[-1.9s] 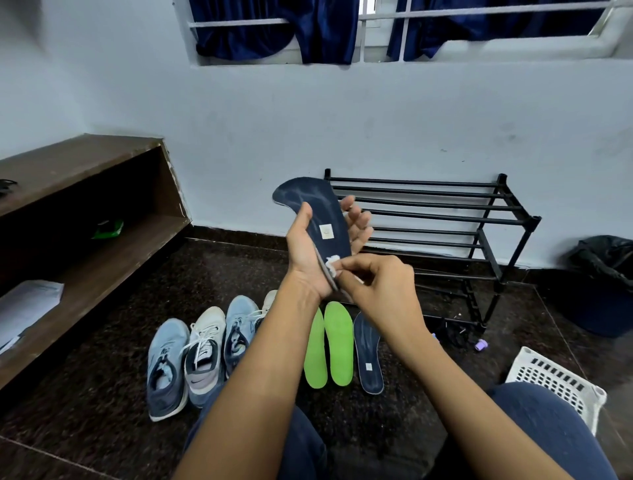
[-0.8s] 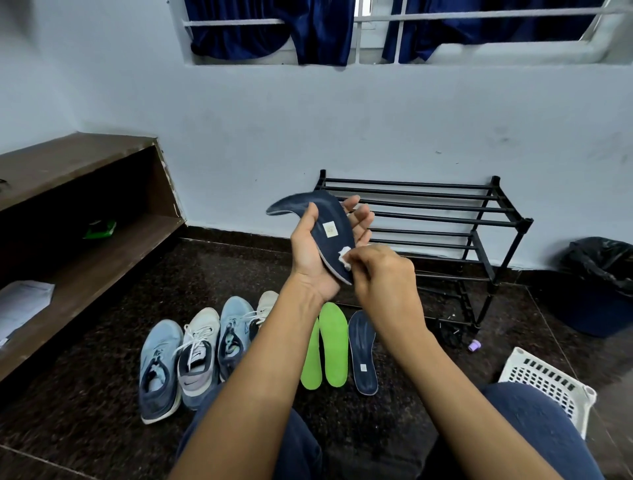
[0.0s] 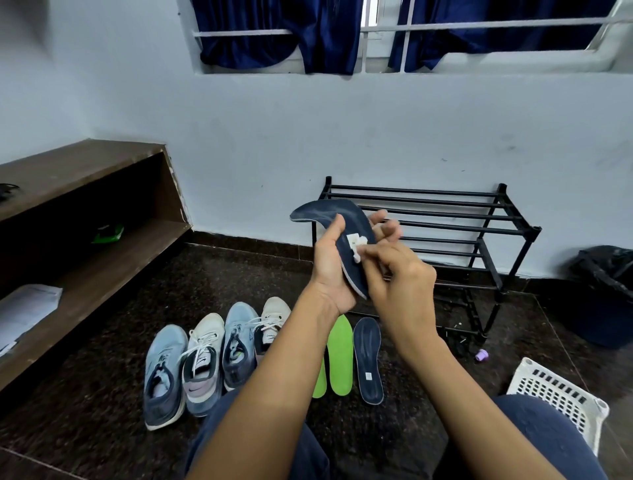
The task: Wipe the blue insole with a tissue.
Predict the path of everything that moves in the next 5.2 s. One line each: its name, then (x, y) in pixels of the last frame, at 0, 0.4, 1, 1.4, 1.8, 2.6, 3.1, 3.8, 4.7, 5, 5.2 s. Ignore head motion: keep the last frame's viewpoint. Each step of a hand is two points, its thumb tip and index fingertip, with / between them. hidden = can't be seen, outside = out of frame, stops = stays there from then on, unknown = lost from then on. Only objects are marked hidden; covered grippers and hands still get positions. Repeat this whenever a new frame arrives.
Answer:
dark blue insole: (344, 225) (318, 220) (323, 221) (354, 228) (333, 223) (327, 223) (327, 218) (339, 225) (332, 227) stops
crumpled white tissue: (360, 244) (339, 273) (332, 281) (357, 247) (352, 272) (356, 241) (358, 243) (355, 250) (342, 267) (339, 273) (341, 267)
left hand: (344, 215)/(387, 223) (314, 200)/(355, 212) (317, 202)/(360, 214) (347, 217)/(386, 231) (329, 205)/(362, 217) (332, 201)/(358, 220) (340, 206)/(362, 229) (345, 209)/(371, 230) (332, 206)/(367, 224) stops
right hand: (368, 258)/(360, 248) (348, 279)/(336, 272) (339, 285)/(328, 282) (365, 256)/(359, 247) (362, 278)/(349, 275) (357, 244)/(359, 233) (362, 244)/(360, 238) (358, 250)/(356, 245) (342, 268)/(340, 259) (339, 276)/(334, 266) (341, 264)/(337, 255)

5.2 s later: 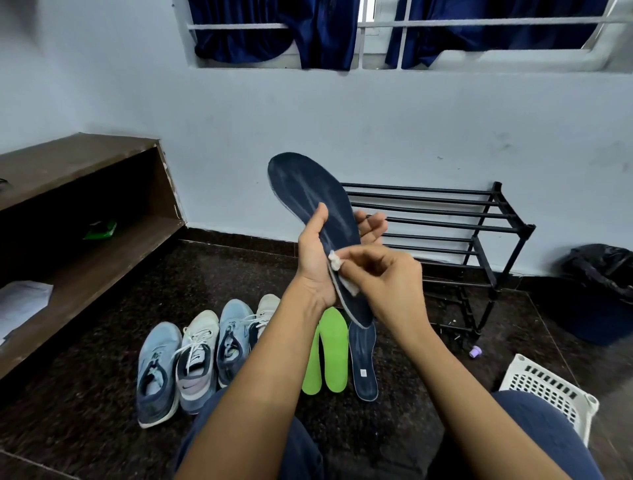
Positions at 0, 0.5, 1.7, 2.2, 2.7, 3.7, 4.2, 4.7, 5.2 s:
dark blue insole: (329, 224) (342, 229) (302, 216) (316, 219) (320, 228) (312, 224) (314, 226) (321, 226) (325, 222)
crumpled white tissue: (337, 264) (347, 250) (309, 255) (316, 266) (321, 266) (319, 269) (322, 262) (341, 244) (346, 244)
left hand: (332, 203)/(366, 222) (349, 212)/(380, 232) (302, 195)/(335, 211) (316, 197)/(348, 214) (319, 200)/(349, 219) (308, 197)/(341, 216) (310, 202)/(342, 222) (328, 209)/(353, 223) (333, 201)/(361, 219)
right hand: (338, 262)/(334, 253) (352, 252)/(347, 243) (316, 258)/(306, 249) (318, 266)/(313, 258) (324, 267)/(318, 257) (322, 271)/(317, 261) (327, 265)/(322, 257) (347, 246)/(341, 238) (350, 246)/(343, 237)

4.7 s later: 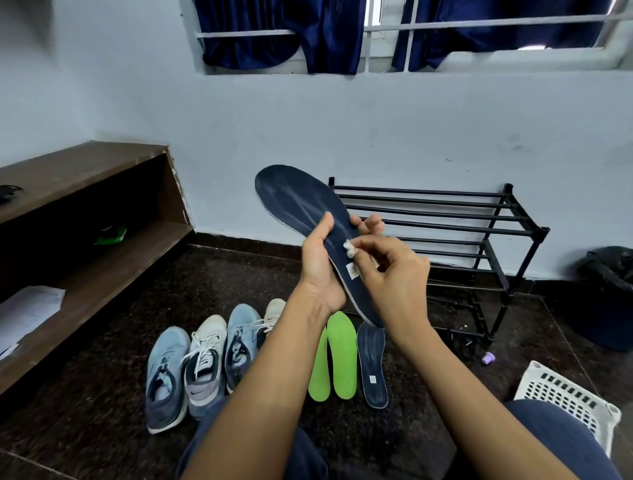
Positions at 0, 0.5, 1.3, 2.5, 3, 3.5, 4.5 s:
dark blue insole: (329, 231) (333, 226) (337, 231) (335, 235) (331, 239) (341, 237) (345, 234)
crumpled white tissue: (350, 248) (355, 249) (347, 256) (335, 270) (331, 271) (335, 265) (361, 242)
left hand: (336, 213)/(362, 227) (341, 205)/(370, 223) (342, 209)/(368, 228) (338, 207)/(368, 222) (333, 207)/(366, 219) (341, 208)/(372, 223) (343, 203)/(382, 221)
right hand: (356, 251)/(349, 243) (359, 250)/(352, 242) (350, 255)/(346, 247) (339, 272)/(333, 261) (334, 274)/(327, 263) (341, 270)/(333, 259) (363, 245)/(357, 237)

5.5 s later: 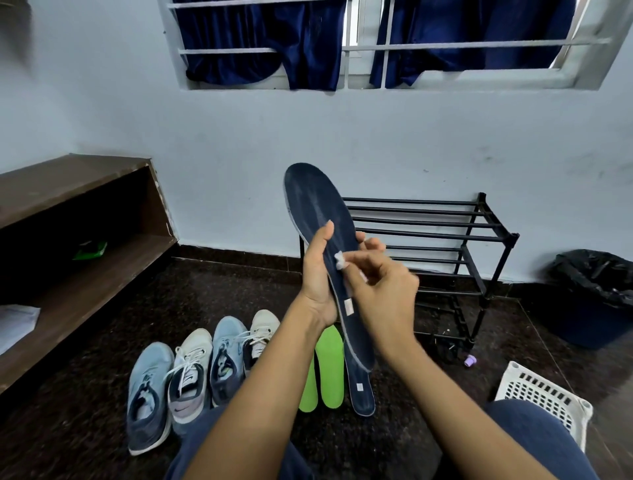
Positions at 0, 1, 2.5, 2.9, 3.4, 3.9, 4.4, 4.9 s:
dark blue insole: (336, 255) (336, 265) (342, 266) (334, 260) (347, 271) (349, 274) (339, 276) (334, 276)
crumpled white tissue: (340, 260) (343, 259) (345, 257) (331, 271) (350, 258) (349, 258) (325, 273) (323, 276)
left hand: (337, 222)/(366, 240) (343, 237)/(372, 250) (346, 231)/(374, 245) (331, 218)/(362, 233) (341, 219)/(376, 242) (343, 219)/(379, 238) (322, 222)/(367, 233) (337, 222)/(365, 231)
right hand: (343, 266)/(338, 257) (349, 263)/(341, 254) (352, 261)/(344, 251) (337, 273)/(329, 265) (350, 261)/(349, 256) (353, 262)/(347, 254) (332, 277)/(326, 268) (330, 279)/(323, 272)

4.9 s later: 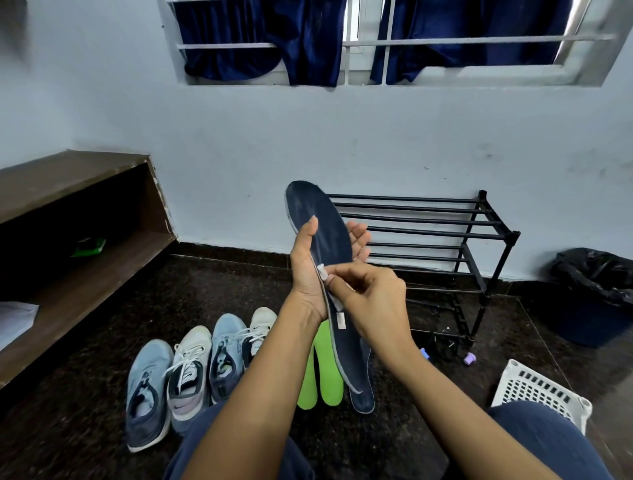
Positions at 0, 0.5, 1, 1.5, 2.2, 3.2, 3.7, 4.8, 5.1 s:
dark blue insole: (334, 273) (340, 274) (342, 280) (343, 282) (344, 282) (330, 273) (330, 271) (332, 273) (335, 274)
crumpled white tissue: (323, 273) (332, 268) (345, 259) (345, 257) (352, 264) (378, 257) (348, 271) (337, 277) (337, 274)
left hand: (337, 219)/(365, 228) (344, 225)/(371, 232) (350, 231)/(371, 236) (347, 231)/(370, 241) (343, 227)/(372, 241) (336, 215)/(355, 222) (325, 215)/(355, 218) (319, 216)/(360, 222) (322, 216)/(365, 224)
right hand: (330, 277)/(323, 269) (337, 269)/(331, 262) (348, 260)/(343, 254) (353, 261)/(346, 253) (352, 256)/(351, 257) (376, 254)/(378, 244) (356, 268)/(358, 263) (341, 273)/(327, 263) (347, 271)/(338, 263)

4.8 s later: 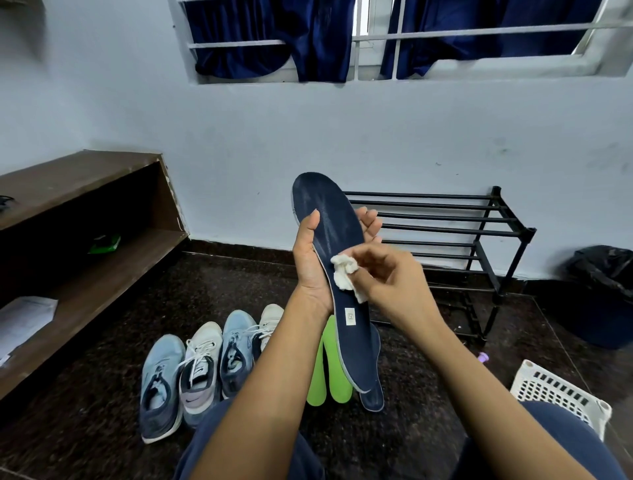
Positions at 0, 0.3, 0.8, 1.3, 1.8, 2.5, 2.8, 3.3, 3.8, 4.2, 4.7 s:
dark blue insole: (341, 269) (344, 271) (352, 276) (353, 276) (340, 274) (351, 276) (337, 268) (334, 268) (340, 275) (345, 281) (348, 283)
crumpled white tissue: (346, 273) (347, 271) (346, 276) (338, 269) (325, 276) (347, 249) (320, 269) (317, 263) (330, 259) (329, 261) (335, 258)
left hand: (329, 212)/(370, 218) (331, 213)/(375, 220) (340, 213)/(381, 225) (341, 215)/(383, 224) (332, 217)/(368, 223) (354, 213)/(385, 228) (321, 204)/(363, 208) (323, 205)/(355, 203) (336, 213)/(364, 210) (341, 214)/(368, 213) (347, 220)/(372, 213)
right hand: (350, 270)/(337, 260) (356, 268)/(347, 259) (358, 268)/(340, 256) (337, 275)/(337, 259) (330, 278)/(327, 271) (349, 248)/(347, 244) (328, 273)/(323, 264) (327, 268)/(319, 259) (338, 261)/(331, 254) (334, 262)/(329, 257) (339, 257)/(338, 259)

